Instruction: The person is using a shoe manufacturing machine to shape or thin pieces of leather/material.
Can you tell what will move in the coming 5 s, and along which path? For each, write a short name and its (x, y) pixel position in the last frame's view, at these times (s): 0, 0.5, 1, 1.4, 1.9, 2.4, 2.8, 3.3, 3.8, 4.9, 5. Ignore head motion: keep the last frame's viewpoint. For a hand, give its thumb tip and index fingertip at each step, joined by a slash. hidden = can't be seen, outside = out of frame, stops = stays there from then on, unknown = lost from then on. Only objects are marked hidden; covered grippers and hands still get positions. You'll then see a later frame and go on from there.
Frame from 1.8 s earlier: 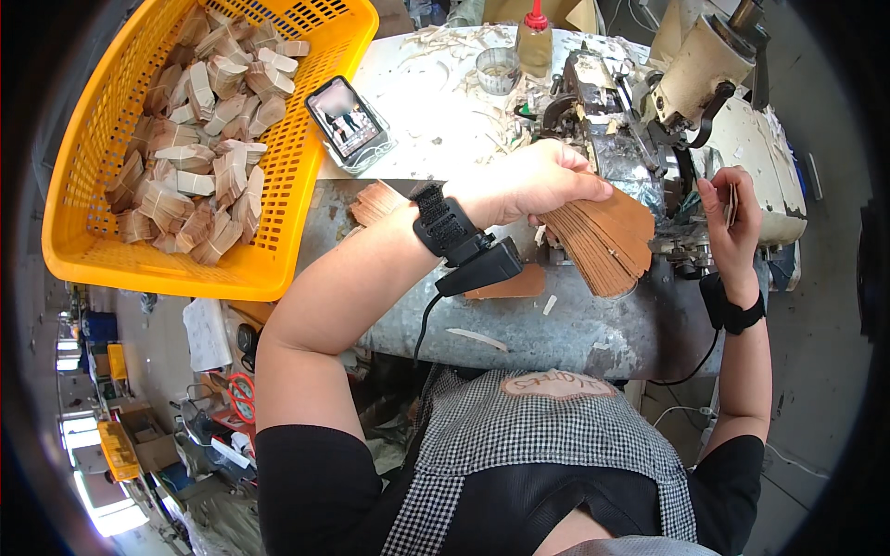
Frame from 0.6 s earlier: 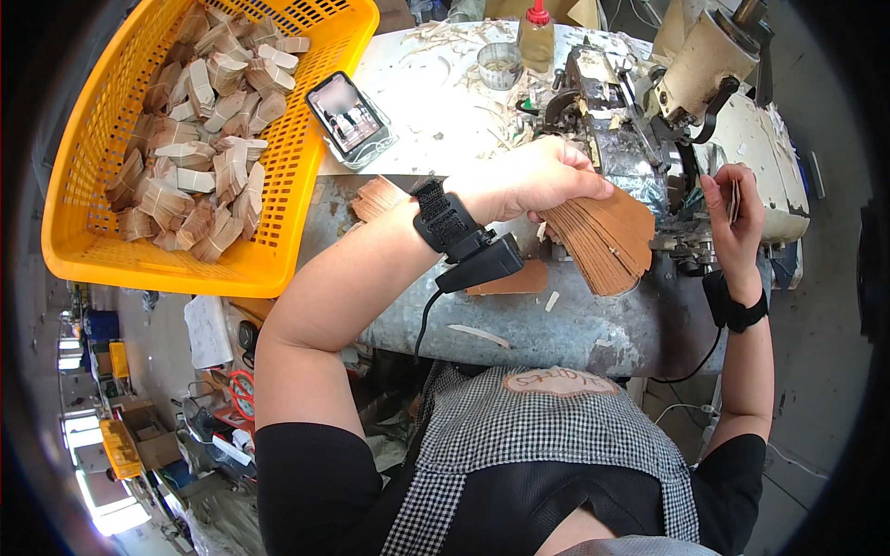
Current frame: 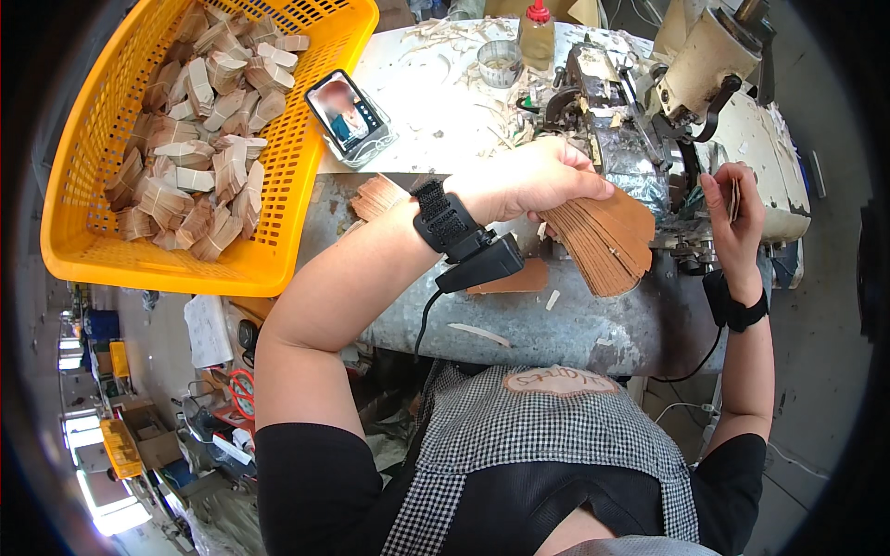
fanned bunch of brown leather pieces: (605, 235) (605, 237) (604, 237) (605, 238) (605, 238) (605, 239) (606, 240) (609, 231) (600, 220) (638, 230) (633, 231)
compact stack of pale-backed leather pieces: (734, 200) (734, 199) (734, 198) (734, 198) (734, 198) (734, 198) (734, 198) (737, 198) (739, 197) (710, 194) (710, 195)
left hand: (613, 192)/(594, 202) (612, 192)/(594, 202) (611, 193)/(592, 204) (611, 195)/(591, 203) (614, 196)/(591, 203) (613, 199)/(590, 206) (614, 197)/(594, 204) (614, 182)/(596, 195) (608, 172)/(595, 184) (641, 181)/(620, 190) (642, 183)/(622, 192)

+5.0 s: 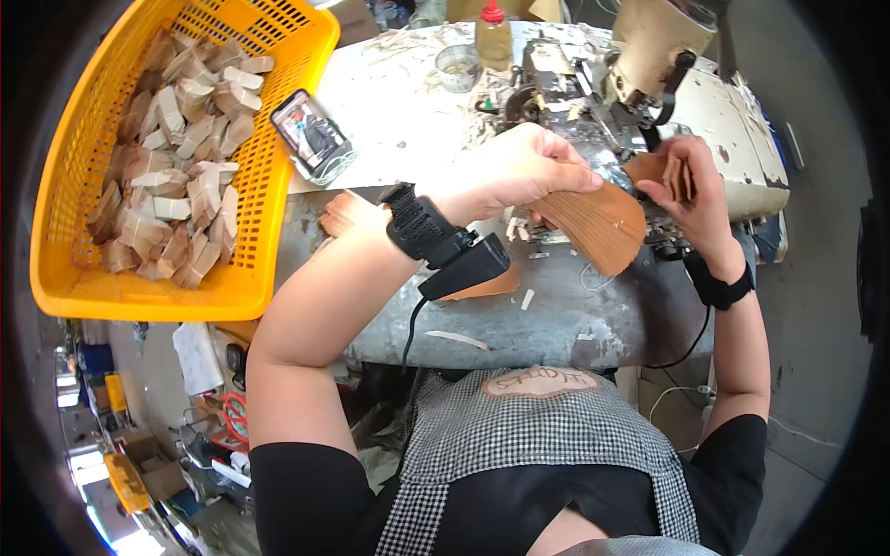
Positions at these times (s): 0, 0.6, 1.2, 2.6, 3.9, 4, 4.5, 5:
fanned bunch of brown leather pieces: (599, 224) (588, 220) (585, 218) (591, 216) (571, 215) (584, 208) (571, 218) (572, 232)
compact stack of pale-backed leather pieces: (679, 178) (679, 175) (684, 173) (669, 181) (700, 182) (705, 184) (704, 184) (694, 182)
left hand: (603, 174)/(584, 185) (592, 171)/(574, 186) (595, 171)/(575, 182) (593, 175)/(570, 177) (583, 166)/(565, 177) (592, 165)/(570, 174) (580, 167)/(562, 177) (597, 182)/(568, 191)
right hand: (642, 184)/(673, 157) (642, 184)/(671, 157) (648, 187)/(675, 156) (648, 189)/(670, 155) (664, 190)/(690, 154) (660, 188)/(684, 153) (665, 197)/(688, 163) (657, 200)/(679, 164)

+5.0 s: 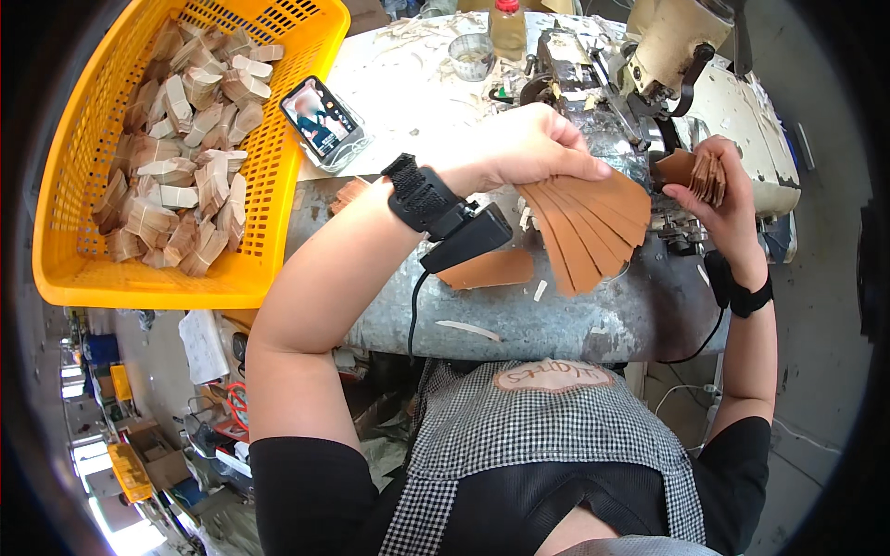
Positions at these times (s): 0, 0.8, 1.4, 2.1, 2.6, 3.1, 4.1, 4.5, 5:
fanned bunch of brown leather pieces: (587, 222) (579, 195) (602, 197) (577, 188) (586, 174) (600, 176) hidden hidden hidden
compact stack of pale-backed leather pieces: (708, 177) (715, 176) (713, 175) (722, 175) (718, 171) (716, 175) (752, 250) (727, 251) (729, 224)
left hand: (613, 172)/(584, 181) (596, 146)/(579, 161) (607, 147)/(580, 160) (587, 146)/(573, 164) (585, 146)/(571, 156) (597, 162)/(588, 155) (716, 276)/(711, 257) (701, 290)/(696, 257) (623, 313)/(629, 275)
right hand: (671, 193)/(694, 158) (676, 182)/(698, 151) (676, 179)/(698, 147) (682, 181)/(705, 146) (681, 182)/(704, 145) (683, 193)/(702, 150) (758, 235)/(723, 185) (722, 241)/(693, 211) (721, 213)/(702, 196)

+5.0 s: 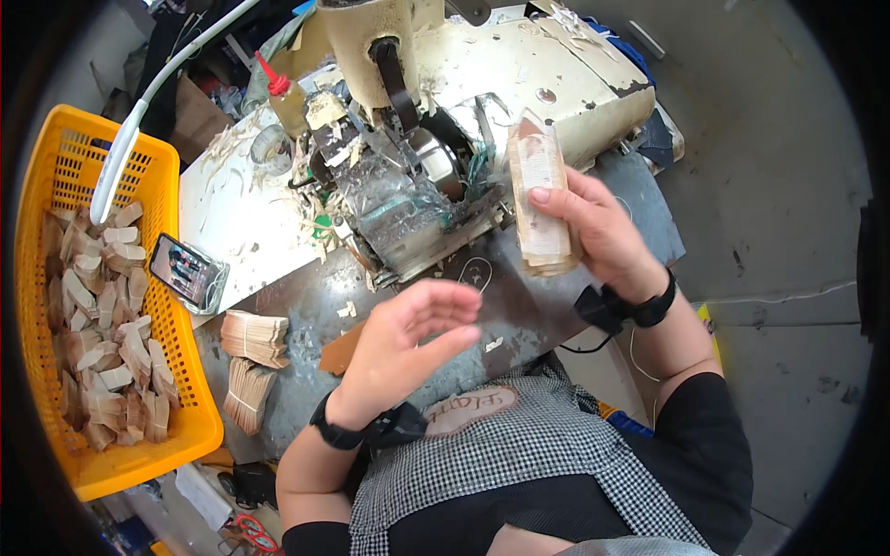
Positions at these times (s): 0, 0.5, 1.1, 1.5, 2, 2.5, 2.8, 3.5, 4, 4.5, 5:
compact stack of pale-backed leather pieces: (541, 195) (540, 59) (540, 74) (535, 72) (543, 58) (533, 70) stops
left hand: (476, 337)/(472, 293) (373, 383)/(359, 351) (369, 363)/(361, 316) (362, 359)/(358, 318) (369, 368)/(354, 313) (345, 223)/(351, 212) (391, 205)/(402, 194) (456, 228)/(476, 206) (429, 213)/(447, 189) (411, 211)/(430, 178) (407, 209)/(430, 173)
right hand: (540, 180)/(520, 169) (544, 68)/(542, 58) (555, 62)/(546, 53) (534, 99)/(528, 57) (543, 77)/(550, 41) (490, 116)/(494, 109) (502, 109)/(498, 104) (535, 128)/(526, 108) (532, 124)/(532, 112) (529, 123)/(524, 100) (530, 121)/(525, 99)

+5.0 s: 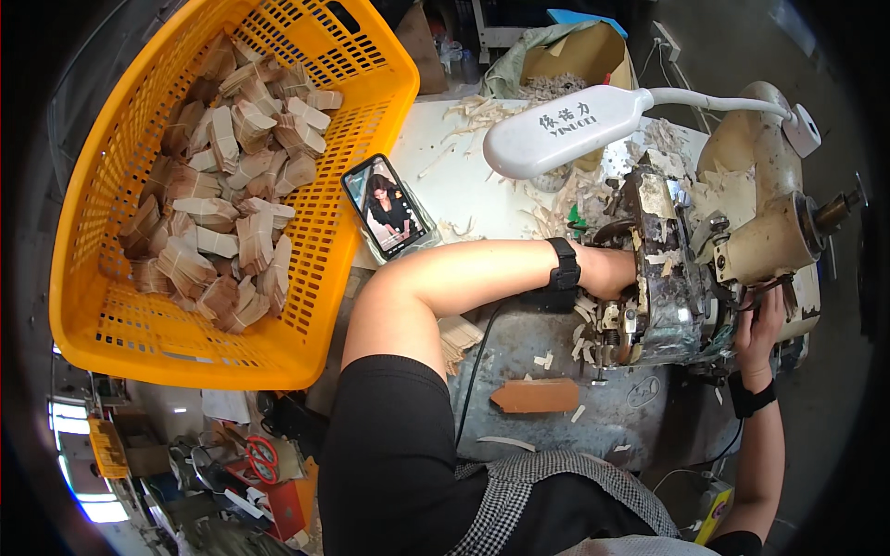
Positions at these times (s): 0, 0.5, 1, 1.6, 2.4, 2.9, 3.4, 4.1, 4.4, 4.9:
left hand: (624, 299)/(659, 283) (626, 308)/(619, 299) (667, 293)/(674, 282) (670, 290)/(675, 277) (659, 286)/(663, 274) (666, 282)/(668, 270) (649, 298)/(656, 287) (661, 296)/(668, 286) (665, 294)/(672, 283) (667, 294)/(675, 282)

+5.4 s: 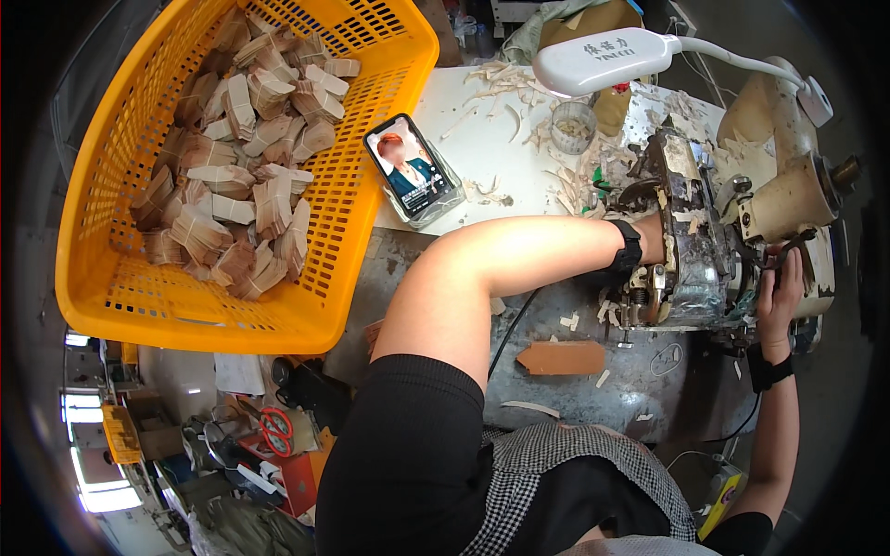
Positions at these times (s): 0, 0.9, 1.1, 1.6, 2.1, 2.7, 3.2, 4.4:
left hand: (693, 257)/(699, 246) (693, 250)/(701, 243) (694, 249)/(703, 243) (695, 255)/(703, 248) (694, 250)/(701, 242) (691, 254)/(696, 243) (695, 248)/(700, 240) (610, 258)/(614, 244)
right hand: (774, 269)/(782, 248) (774, 268)/(782, 247) (775, 268)/(785, 248) (774, 268)/(784, 247) (774, 268)/(783, 248) (774, 267)/(784, 247) (772, 266)/(780, 245) (762, 254)/(766, 245)

